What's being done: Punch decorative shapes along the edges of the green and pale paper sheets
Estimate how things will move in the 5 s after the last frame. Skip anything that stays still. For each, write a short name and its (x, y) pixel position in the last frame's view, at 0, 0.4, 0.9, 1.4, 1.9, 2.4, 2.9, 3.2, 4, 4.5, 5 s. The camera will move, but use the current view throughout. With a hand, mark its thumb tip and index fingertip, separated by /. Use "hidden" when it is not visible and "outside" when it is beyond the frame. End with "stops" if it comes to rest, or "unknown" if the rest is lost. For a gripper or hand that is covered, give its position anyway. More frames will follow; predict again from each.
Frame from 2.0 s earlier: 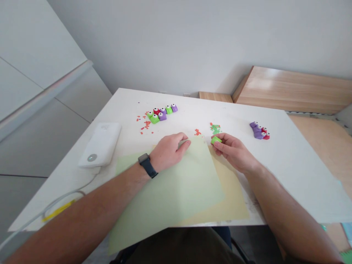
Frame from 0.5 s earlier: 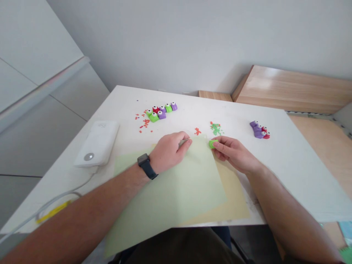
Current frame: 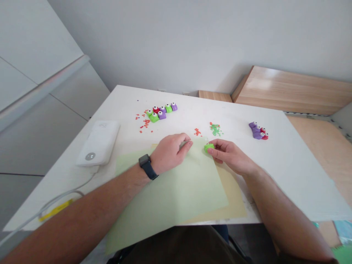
left hand: (191, 143)/(190, 146) (191, 143)/(190, 146) (192, 143)/(190, 146) (192, 144)/(190, 146) (191, 143)/(190, 145) (192, 143)/(190, 145) (191, 143)/(190, 145) (191, 143)/(190, 146) (196, 146)/(190, 145) (204, 155)/(191, 143) (204, 154)/(191, 142)
right hand: (208, 150)/(208, 150) (207, 152)/(207, 151) (207, 152)/(205, 149) (206, 151)/(206, 148) (207, 153)/(207, 148) (206, 152)/(207, 148) (205, 152)/(207, 149) (204, 151)/(207, 149) (203, 151)/(205, 149) (200, 153)/(202, 151) (200, 152)/(202, 149)

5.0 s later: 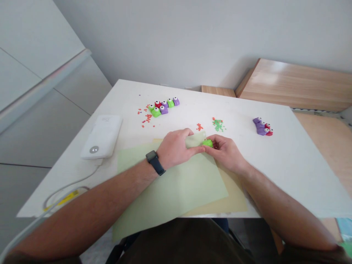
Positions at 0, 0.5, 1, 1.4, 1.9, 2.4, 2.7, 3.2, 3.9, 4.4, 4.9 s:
green craft punch: (207, 144) (211, 141) (221, 132) (227, 128) (234, 126) (251, 129) (251, 131) (252, 131) (258, 133) (263, 135) (263, 135)
left hand: (206, 149)/(194, 137) (198, 140)/(193, 137) (193, 138)/(193, 137) stops
right hand: (202, 148)/(204, 145) (206, 146)/(206, 141) (217, 136)/(217, 129) (226, 133)/(226, 122) (231, 130)/(233, 121) (250, 131)/(251, 127) (250, 133)/(253, 128) (252, 133)/(255, 131) (262, 133)/(270, 131) (221, 122)/(223, 120) (178, 104)/(176, 96)

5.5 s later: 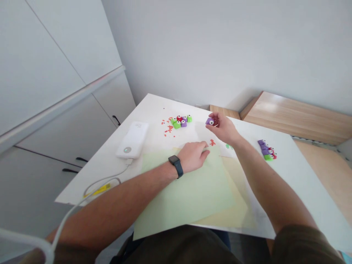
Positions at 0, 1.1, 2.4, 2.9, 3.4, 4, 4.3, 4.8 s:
purple craft punch: (210, 122) (232, 149) (228, 151) stops
right hand: (207, 126)/(209, 119) (228, 155)/(229, 150) (227, 154)/(224, 155) stops

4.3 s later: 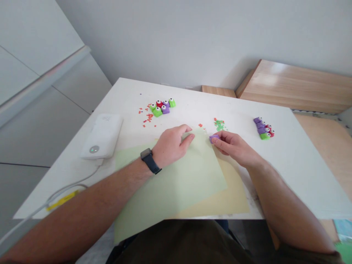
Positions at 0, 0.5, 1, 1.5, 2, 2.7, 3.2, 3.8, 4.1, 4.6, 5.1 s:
right hand: (213, 139)/(214, 144) (213, 141)/(212, 144) (211, 142)/(212, 144) (211, 143)/(213, 145) (210, 146)/(210, 146) (208, 146)/(208, 146) (208, 147)/(208, 146) (206, 147)/(208, 146) (206, 147)/(208, 146) stops

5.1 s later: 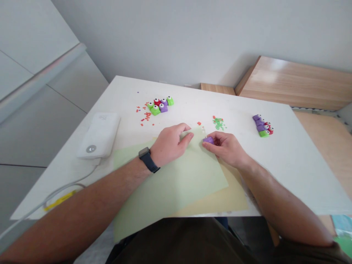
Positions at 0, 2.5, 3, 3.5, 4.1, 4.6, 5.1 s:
purple craft punch: (208, 141) hidden hidden (265, 142) stops

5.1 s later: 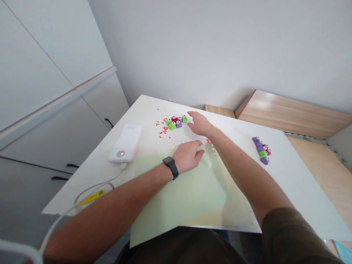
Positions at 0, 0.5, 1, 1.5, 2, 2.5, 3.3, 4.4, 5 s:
green craft punch: (185, 119) (185, 120) (187, 121) (211, 123) (227, 147) (224, 151) (226, 153) (223, 155) (224, 156)
right hand: (188, 123)/(187, 114) (186, 122)/(183, 117) (187, 123)/(186, 117) (207, 125)/(208, 119) (225, 150)/(223, 143) (225, 154)/(221, 146) (226, 157)/(225, 150) (225, 156)/(219, 152) (224, 160)/(221, 152)

